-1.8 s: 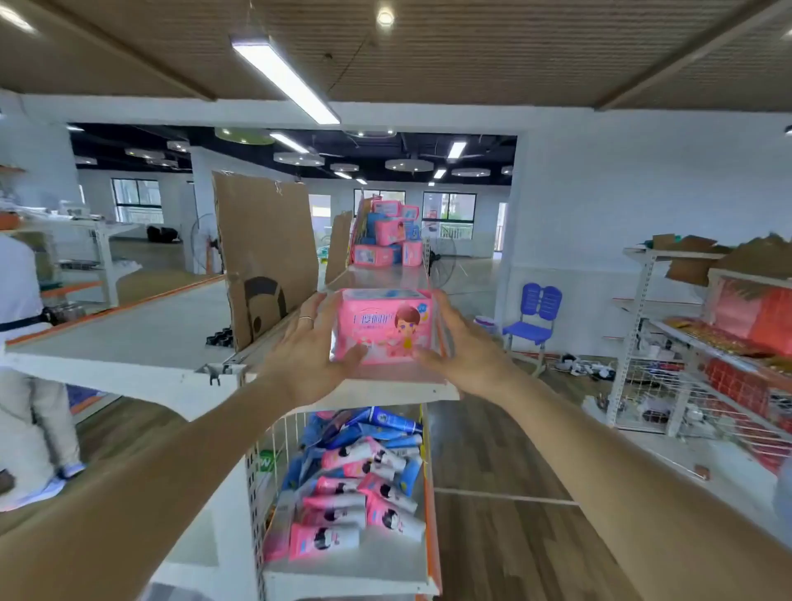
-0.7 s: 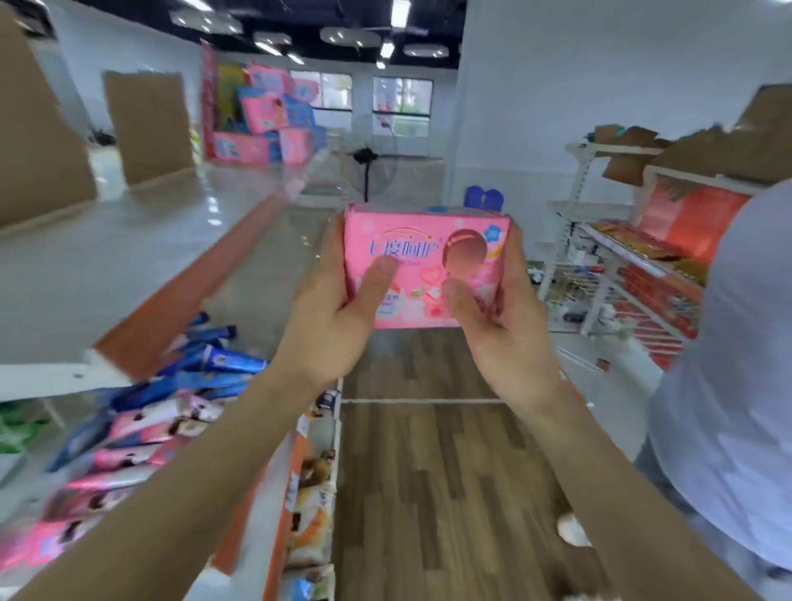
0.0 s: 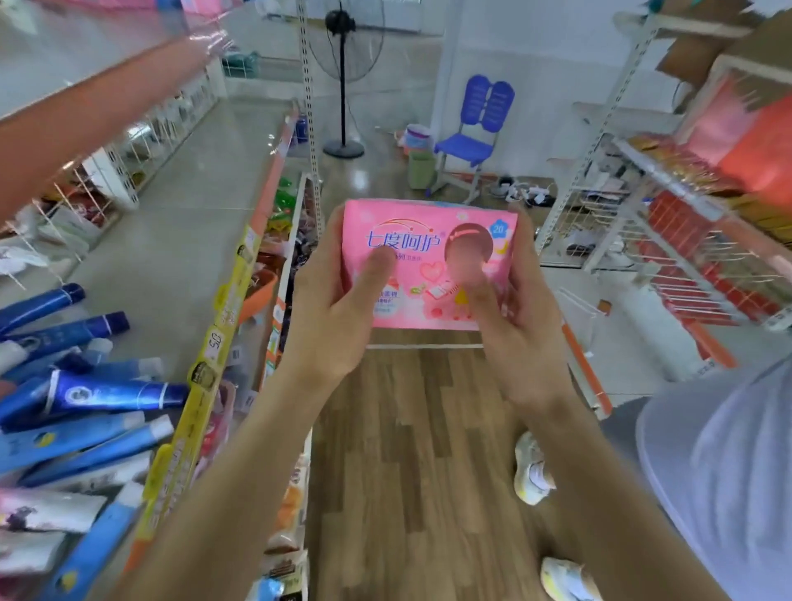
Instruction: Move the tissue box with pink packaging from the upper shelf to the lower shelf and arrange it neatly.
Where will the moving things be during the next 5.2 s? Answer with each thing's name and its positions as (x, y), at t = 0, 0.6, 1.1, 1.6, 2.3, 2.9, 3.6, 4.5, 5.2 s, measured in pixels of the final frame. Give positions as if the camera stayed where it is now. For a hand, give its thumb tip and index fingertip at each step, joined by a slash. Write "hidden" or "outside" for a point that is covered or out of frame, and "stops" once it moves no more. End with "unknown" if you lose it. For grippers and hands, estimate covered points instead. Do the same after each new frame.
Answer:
pink tissue pack with cartoon girl: (428, 264) (429, 170) (401, 130) (379, 86) (379, 62) (307, 57) (280, 71) (235, 84) (225, 85)
left hand: (382, 250)/(380, 224) (406, 158)/(409, 152) (385, 123)/(382, 121) (368, 79)/(363, 81) (371, 58)/(363, 59) (302, 58)/(288, 61) (280, 74)/(261, 71) (240, 87)/(222, 83) (229, 90)/(222, 97)
right hand: (466, 267)/(507, 204) (452, 178)/(466, 149) (420, 133)/(427, 112) (394, 89)/(401, 72) (390, 65)/(393, 53) (314, 56)/(302, 44) (284, 70)/(272, 55) (241, 87)/(226, 72) (230, 85)/(226, 84)

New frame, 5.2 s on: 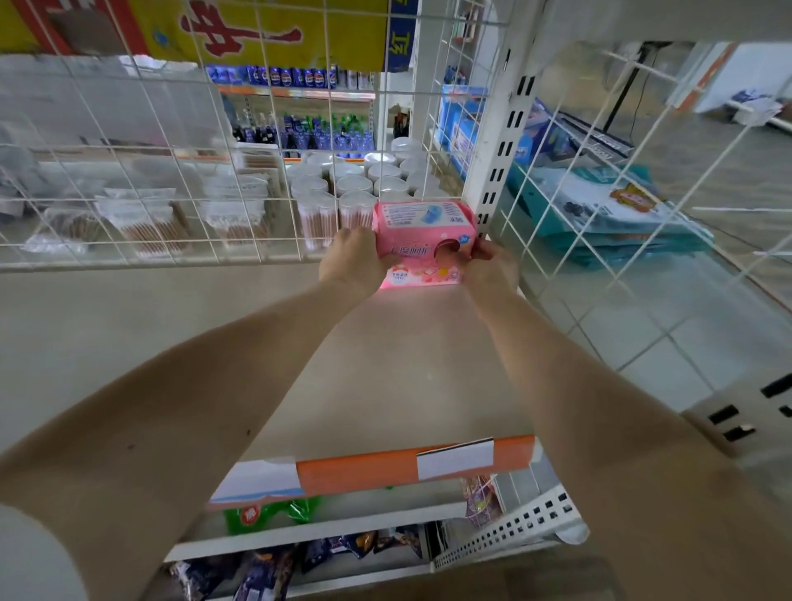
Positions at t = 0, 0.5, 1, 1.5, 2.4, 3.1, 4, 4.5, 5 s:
left hand: (400, 258)/(375, 258) (402, 305)/(382, 250) (342, 370)/(337, 271) (299, 408)/(317, 289) (344, 558)/(350, 351) unknown
right hand: (449, 251)/(455, 242) (425, 266)/(463, 222) (388, 310)/(435, 222) (347, 387)/(397, 275) (475, 572)/(525, 348) unknown

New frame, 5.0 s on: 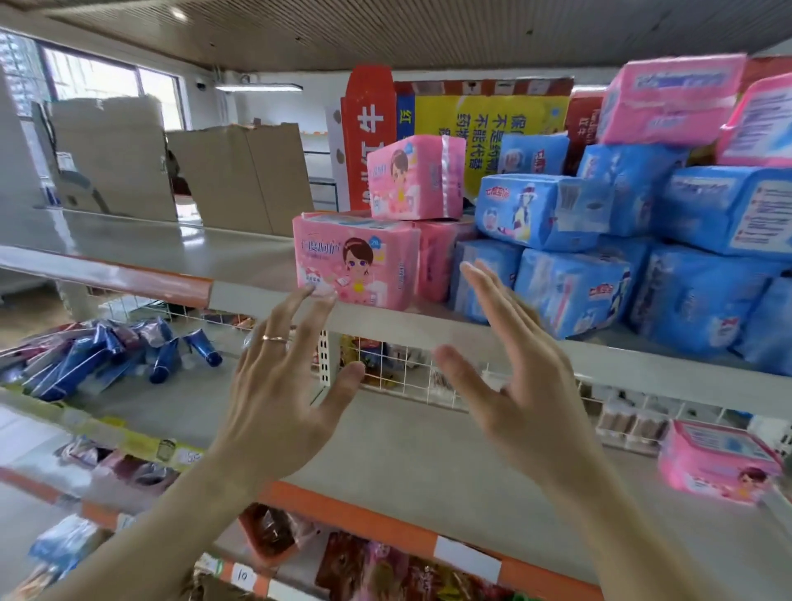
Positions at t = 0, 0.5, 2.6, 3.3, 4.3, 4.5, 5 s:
pink tissue pack with cartoon girl: (355, 260) (355, 260) hidden outside outside outside outside
left hand: (358, 363)/(332, 291) (332, 291)/(303, 233) unknown
right hand: (435, 347)/(469, 258) (413, 286)/(433, 222) unknown

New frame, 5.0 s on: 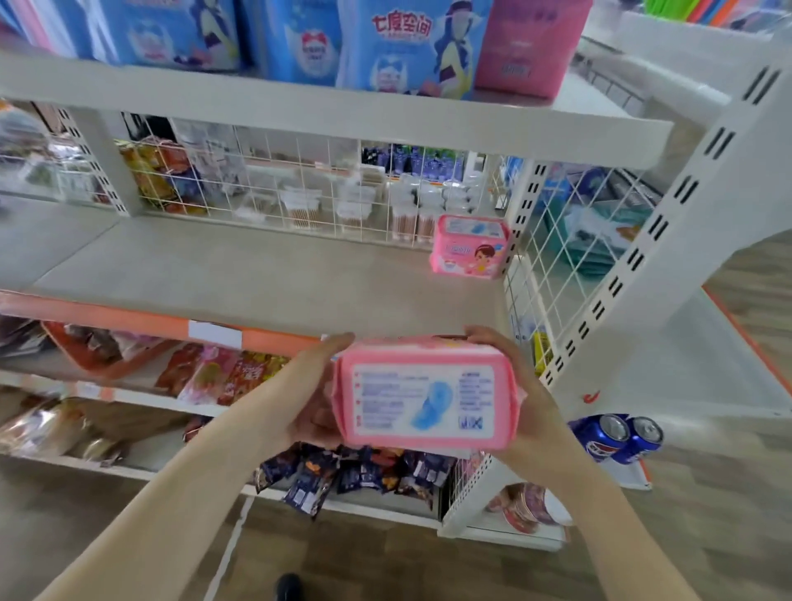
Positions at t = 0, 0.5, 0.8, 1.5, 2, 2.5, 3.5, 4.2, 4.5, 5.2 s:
pink tissue pack with cartoon girl: (470, 245) (470, 245) (470, 245) (470, 245) (470, 245) (470, 245) (470, 245) (470, 242) (473, 243) (449, 248)
pink tissue pack with cartoon girl: (424, 392) (426, 336) (416, 323) (446, 296) (422, 278) (392, 248) (398, 233) (396, 233) (399, 234) (366, 229)
left hand: (356, 347)/(370, 395) (392, 343)/(394, 303) (397, 317)/(391, 310) (423, 302)/(428, 288) (402, 276)/(385, 267) (370, 255)/(371, 234) (376, 237)/(370, 234) (384, 243)/(372, 236) (393, 242)/(370, 237) (378, 251)/(367, 219)
right hand: (444, 438)/(467, 341) (441, 356)/(447, 343) (452, 313)/(452, 323) (479, 288)/(486, 289) (457, 276)/(447, 271) (427, 264)/(425, 267) (429, 247)/(431, 240) (440, 244)/(488, 240) (436, 248)/(503, 239) (406, 264)/(453, 224)

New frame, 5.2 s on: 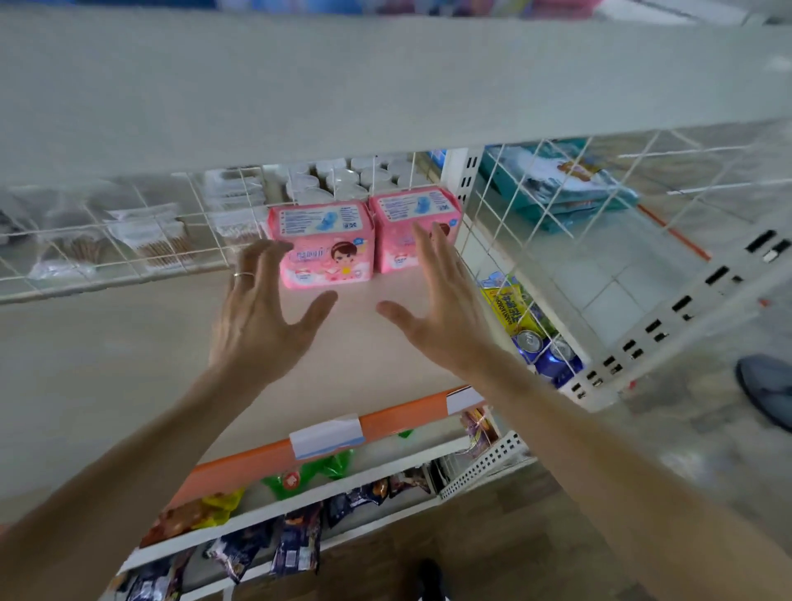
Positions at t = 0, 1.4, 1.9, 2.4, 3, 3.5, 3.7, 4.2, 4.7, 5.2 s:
pink tissue pack with cartoon girl: hidden hidden hidden hidden hidden hidden hidden (321, 493) (358, 413) (427, 372)

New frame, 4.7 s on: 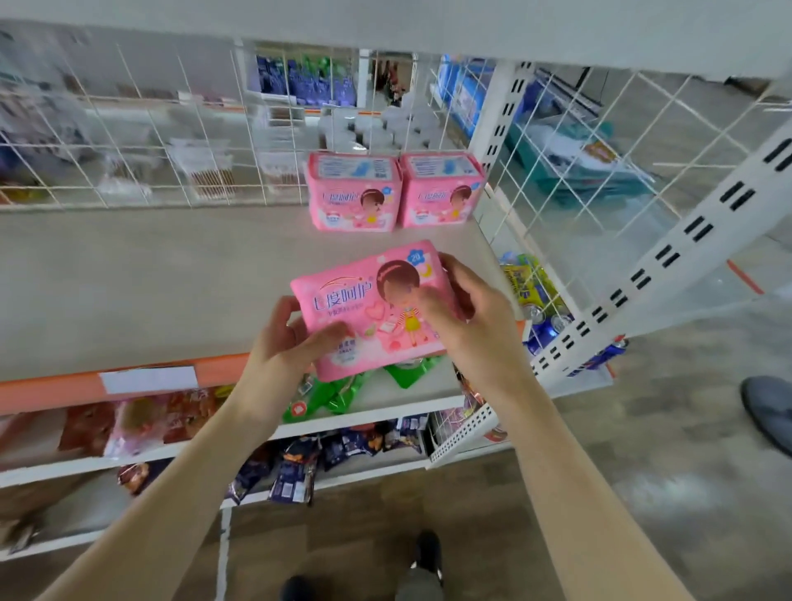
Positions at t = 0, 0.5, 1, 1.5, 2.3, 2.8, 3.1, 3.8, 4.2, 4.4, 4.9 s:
pink tissue pack with cartoon girl: (375, 310) (436, 291) (425, 307) (383, 283) (385, 274) (386, 266) (413, 276) (410, 292) (380, 262) (380, 255) (454, 236)
left hand: (348, 340)/(333, 306) (416, 267)/(392, 292) (380, 272)/(388, 321) (339, 259)/(348, 294) (349, 295)/(334, 256) (348, 252)/(354, 267) (373, 255)/(380, 276) (385, 302)/(370, 290) (349, 265)/(345, 249) (350, 270)/(344, 232) (424, 247)/(416, 222)
right hand: (417, 289)/(416, 251) (500, 243)/(471, 288) (465, 258)/(465, 300) (430, 313)/(410, 251) (417, 290)/(424, 247) (451, 300)/(454, 214) (435, 299)/(446, 220) (434, 272)/(442, 293) (412, 266)/(406, 269) (405, 262)/(400, 251) (478, 246)/(475, 230)

